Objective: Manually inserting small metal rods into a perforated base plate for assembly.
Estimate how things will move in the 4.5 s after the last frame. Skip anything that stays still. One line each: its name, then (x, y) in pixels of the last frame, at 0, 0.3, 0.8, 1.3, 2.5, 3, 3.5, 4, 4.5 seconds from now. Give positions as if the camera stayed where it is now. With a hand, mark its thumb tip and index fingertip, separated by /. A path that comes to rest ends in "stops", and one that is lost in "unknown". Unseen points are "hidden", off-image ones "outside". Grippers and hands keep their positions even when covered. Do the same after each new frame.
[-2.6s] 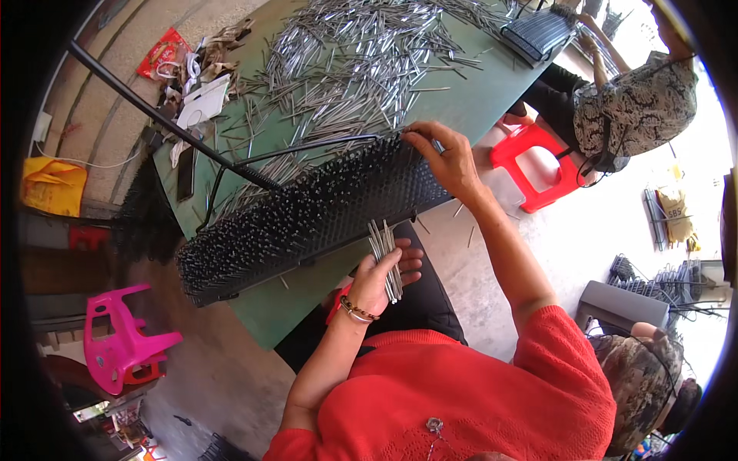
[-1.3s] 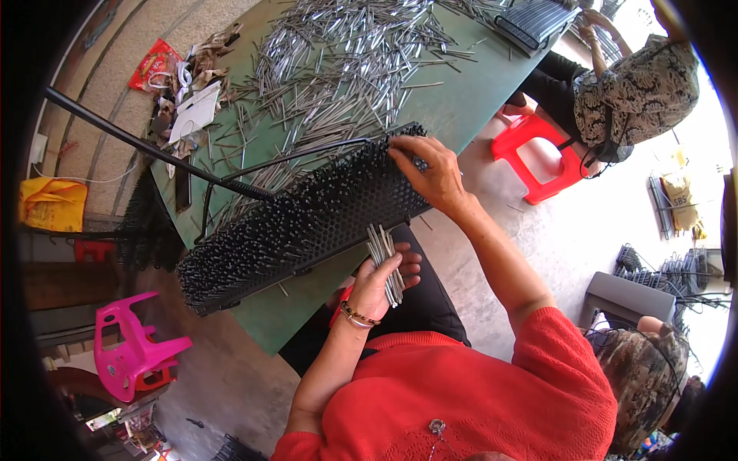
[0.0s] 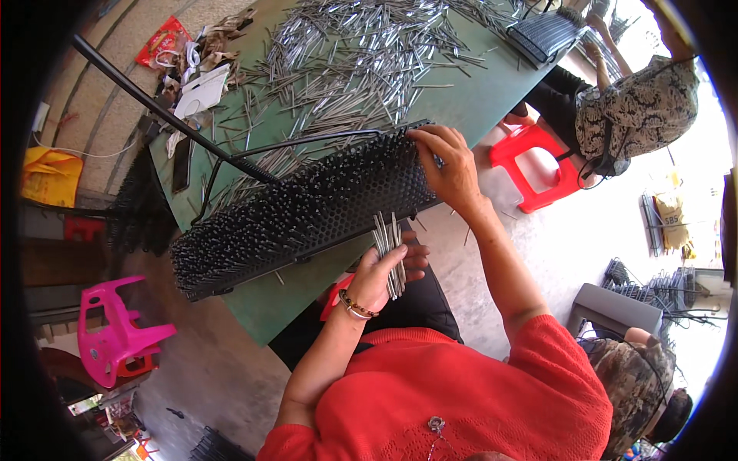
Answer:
right hand: (422, 147)/(414, 132) (405, 157)/(397, 148) (401, 155)/(400, 151) (401, 157)/(398, 150) (403, 190)/(403, 181) (422, 185)/(422, 172) (419, 144)/(420, 129) (406, 216)/(408, 207) (421, 173)/(417, 173)

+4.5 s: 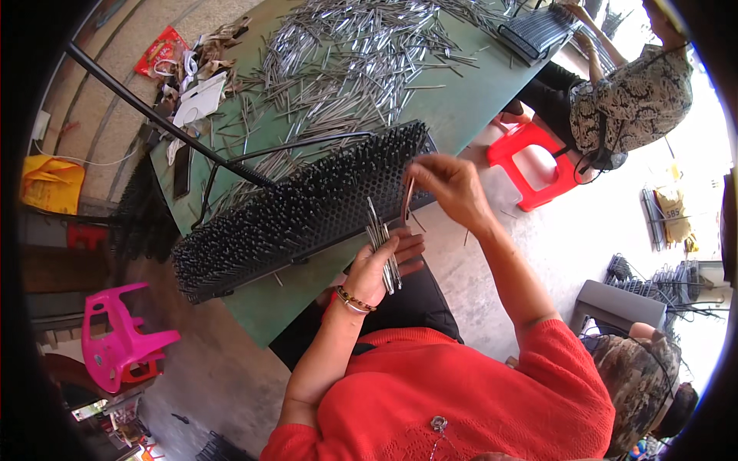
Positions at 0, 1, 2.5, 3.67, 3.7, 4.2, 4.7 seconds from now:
bundle of metal rods: (384, 248) (383, 254) (371, 268) (372, 264) (372, 264) (378, 260) (379, 259)
left hand: (394, 238)/(410, 231) (391, 243)/(405, 239) (376, 257)/(391, 251) (376, 252)/(395, 246) (376, 252)/(395, 245) (384, 250)/(401, 243) (386, 248)/(399, 237)
right hand: (412, 172)/(408, 172) (392, 161)/(387, 149) (373, 155)/(376, 149) (374, 171)/(373, 159) (372, 185)/(371, 175) (387, 187)/(387, 187) (376, 166)/(377, 157)

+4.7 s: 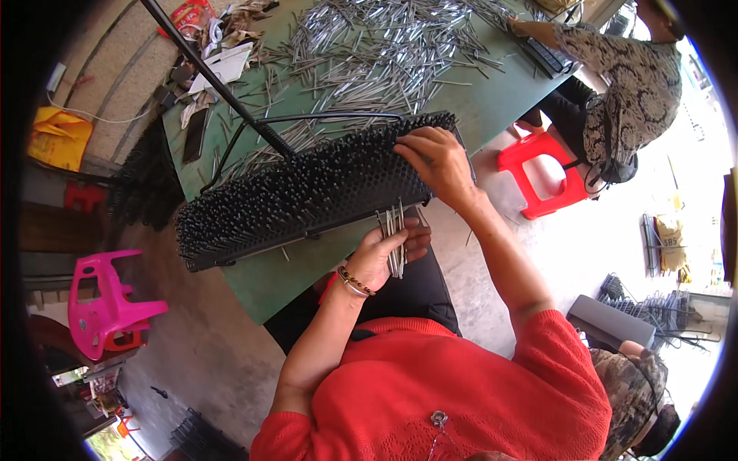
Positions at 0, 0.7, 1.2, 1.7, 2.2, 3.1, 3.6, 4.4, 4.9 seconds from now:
bundle of metal rods: (394, 242) (396, 244) (396, 242) (395, 244) (397, 246) (400, 244) (374, 231) (377, 244) (381, 242)
left hand: (403, 231)/(417, 223) (408, 230)/(423, 223) (399, 237)/(412, 223) (400, 239)/(413, 231) (399, 239)/(415, 233) (402, 236)/(420, 228) (371, 223)/(390, 214) (378, 227)/(401, 227) (374, 230)/(403, 229)
right hand: (406, 149)/(407, 140) (414, 191)/(416, 193) (422, 135)/(424, 129) (419, 137)/(422, 129) (418, 141)/(421, 132) (417, 162)/(406, 147) (408, 257)/(384, 247) (385, 158)/(381, 143) (377, 161)/(372, 145)

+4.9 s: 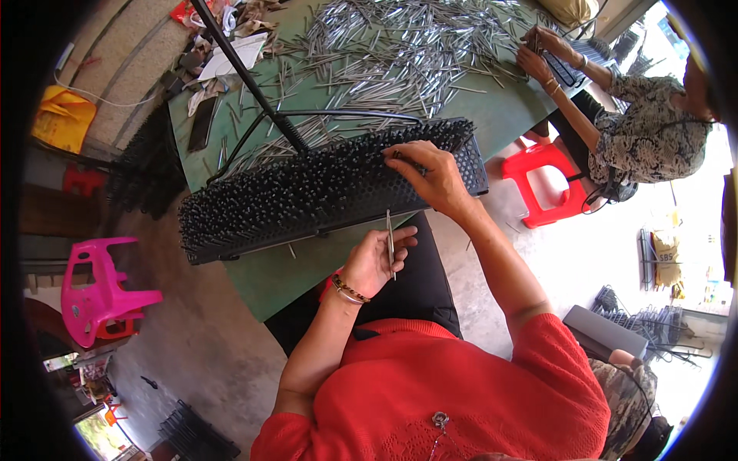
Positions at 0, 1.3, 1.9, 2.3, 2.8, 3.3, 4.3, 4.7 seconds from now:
left hand: (386, 232)/(414, 232) (390, 250)/(401, 237) (344, 279)/(354, 268) (342, 281)/(352, 271) (329, 287)/(342, 274) (233, 91)/(239, 86) (345, 31)/(307, 21) (340, 32)/(327, 22)
right hand: (395, 163)/(391, 147) (421, 151)/(420, 142) (413, 150)/(416, 142) (416, 155)/(420, 143) (406, 177)/(401, 159) (478, 110)/(481, 106) (474, 122)/(474, 116) (474, 119)/(475, 114)

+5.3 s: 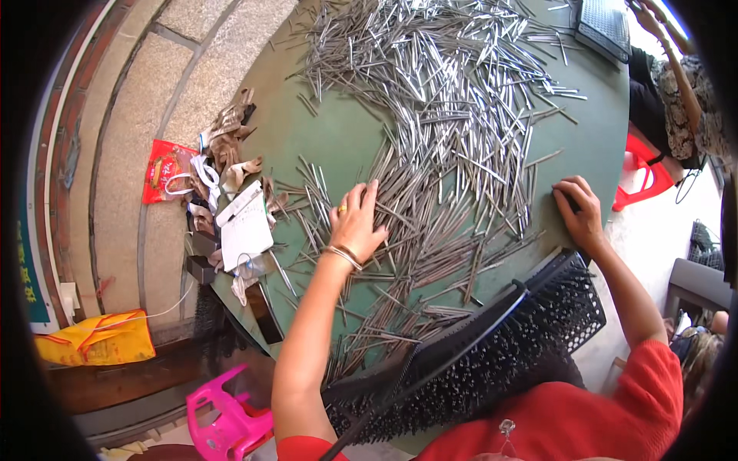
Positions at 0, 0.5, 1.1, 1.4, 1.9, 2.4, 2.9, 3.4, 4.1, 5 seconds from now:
thick bundle of metal rods: (378, 198) (391, 212) (330, 205) (345, 211) (286, 235) outside (515, 451) (534, 408) (536, 402) (545, 403)
left hand: (382, 232)/(367, 177) (404, 208)/(374, 189) (346, 194)/(336, 191) (363, 207)/(352, 203) (276, 208)/(273, 199) (270, 453)/(257, 425) (529, 448)/(533, 418) (546, 403)/(550, 373) (547, 394)/(551, 374) (558, 397)/(561, 376)

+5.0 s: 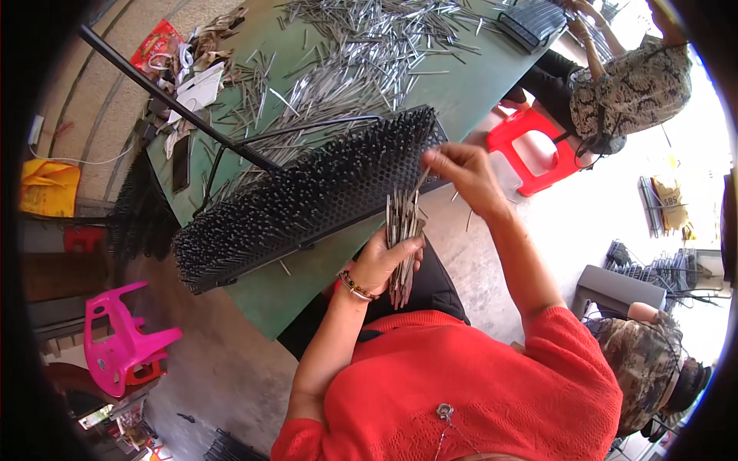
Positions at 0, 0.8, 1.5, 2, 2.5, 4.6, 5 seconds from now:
thick bundle of metal rods: (402, 248) (401, 245) (405, 240) (407, 242) (415, 247) stops
left hand: (417, 243)/(422, 229) (414, 236)/(420, 228) (422, 230)/(426, 220) (421, 236)/(426, 232) (433, 247)/(434, 241) (438, 251)/(437, 237) (436, 239)/(437, 230)
right hand: (428, 155)/(424, 164) (414, 145)/(416, 131) (437, 120)/(442, 103) (419, 139)/(423, 127) (427, 167)/(423, 175) (413, 197)/(411, 197) (471, 100)/(466, 103)

